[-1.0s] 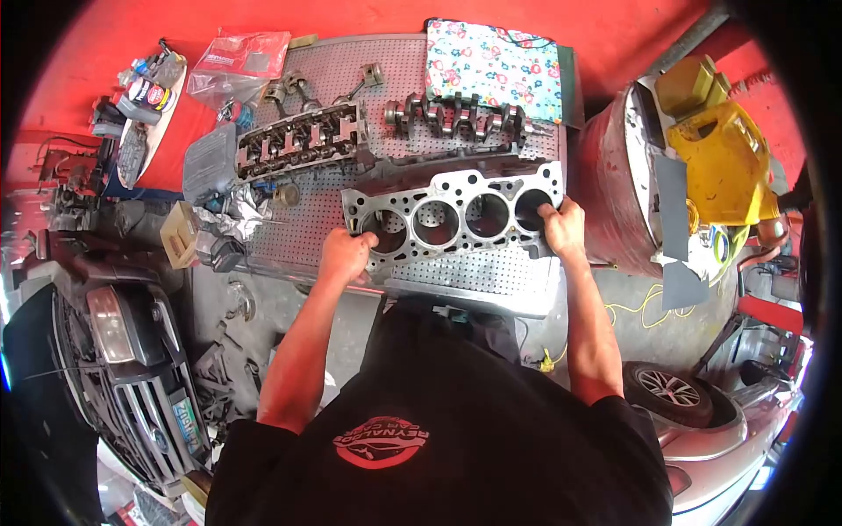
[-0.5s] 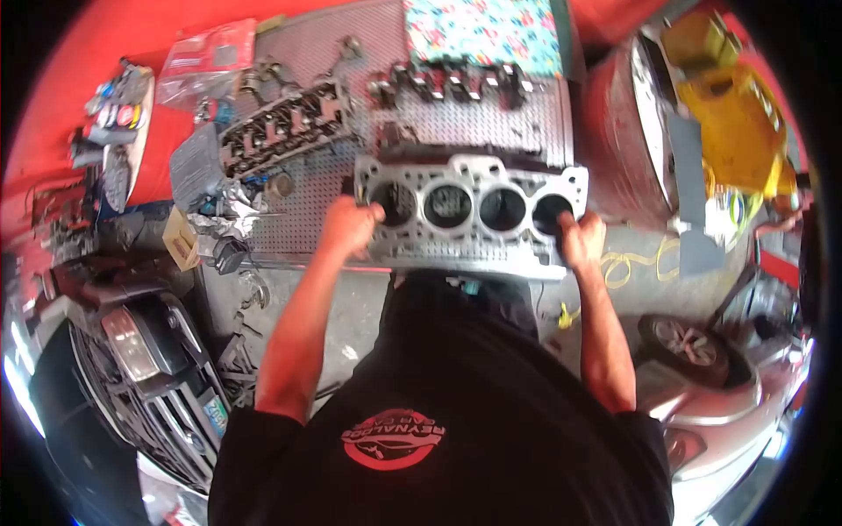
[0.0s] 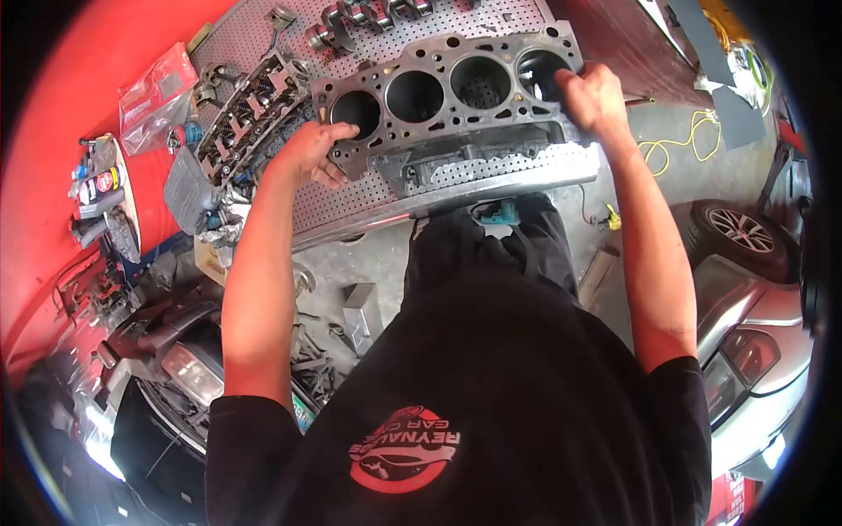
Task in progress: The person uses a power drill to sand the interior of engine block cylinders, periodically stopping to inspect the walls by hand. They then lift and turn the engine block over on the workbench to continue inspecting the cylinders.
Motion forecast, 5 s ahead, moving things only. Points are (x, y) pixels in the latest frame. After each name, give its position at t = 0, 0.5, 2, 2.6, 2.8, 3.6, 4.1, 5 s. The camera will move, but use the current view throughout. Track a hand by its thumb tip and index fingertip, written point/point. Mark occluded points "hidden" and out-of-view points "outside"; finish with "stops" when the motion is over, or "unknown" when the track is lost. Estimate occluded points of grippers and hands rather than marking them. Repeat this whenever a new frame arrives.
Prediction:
four-cylinder metal engine block: (447, 95) (445, 95) (467, 101) (448, 97) (444, 96) (430, 96) (455, 94) (418, 76)
left hand: (357, 126)/(344, 135) (328, 215)/(323, 213) (352, 100)/(399, 98) (332, 48)/(332, 53) (329, 46)/(331, 54) (323, 45)/(333, 60) (308, 54)/(323, 49) (324, 51)/(332, 49)
right hand: (560, 68)/(575, 78) (562, 65)/(574, 69) (578, 91)/(579, 91) (563, 78)/(566, 72) (563, 80)/(571, 74) (568, 91)/(573, 77) (579, 75)/(578, 71) (360, 151)/(411, 114)

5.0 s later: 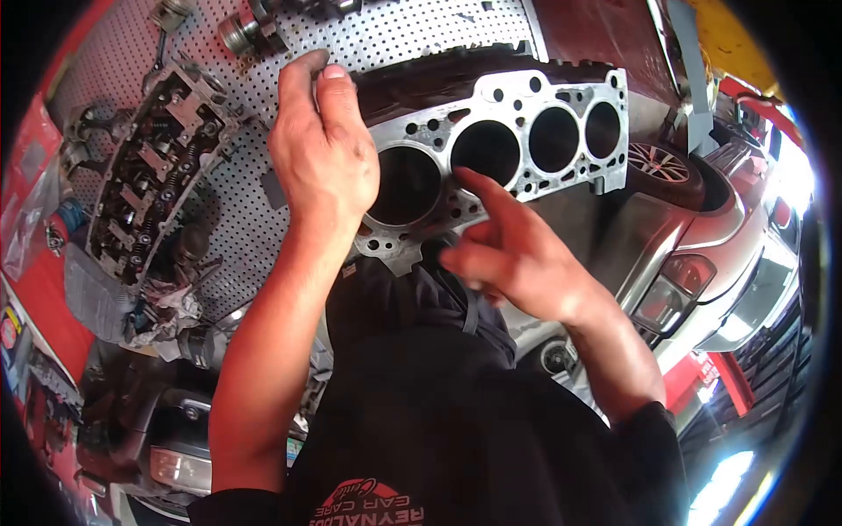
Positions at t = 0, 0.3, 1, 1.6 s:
four-cylinder metal engine block: (521, 145) (521, 143) (466, 128) (449, 119)
left hand: (330, 68)/(324, 58) (329, 63)/(329, 59) (321, 64)/(310, 77) (335, 74)/(310, 76)
right hand: (452, 260)/(465, 173) (421, 219)/(446, 157) (423, 203)/(450, 149) (440, 154)/(447, 137)

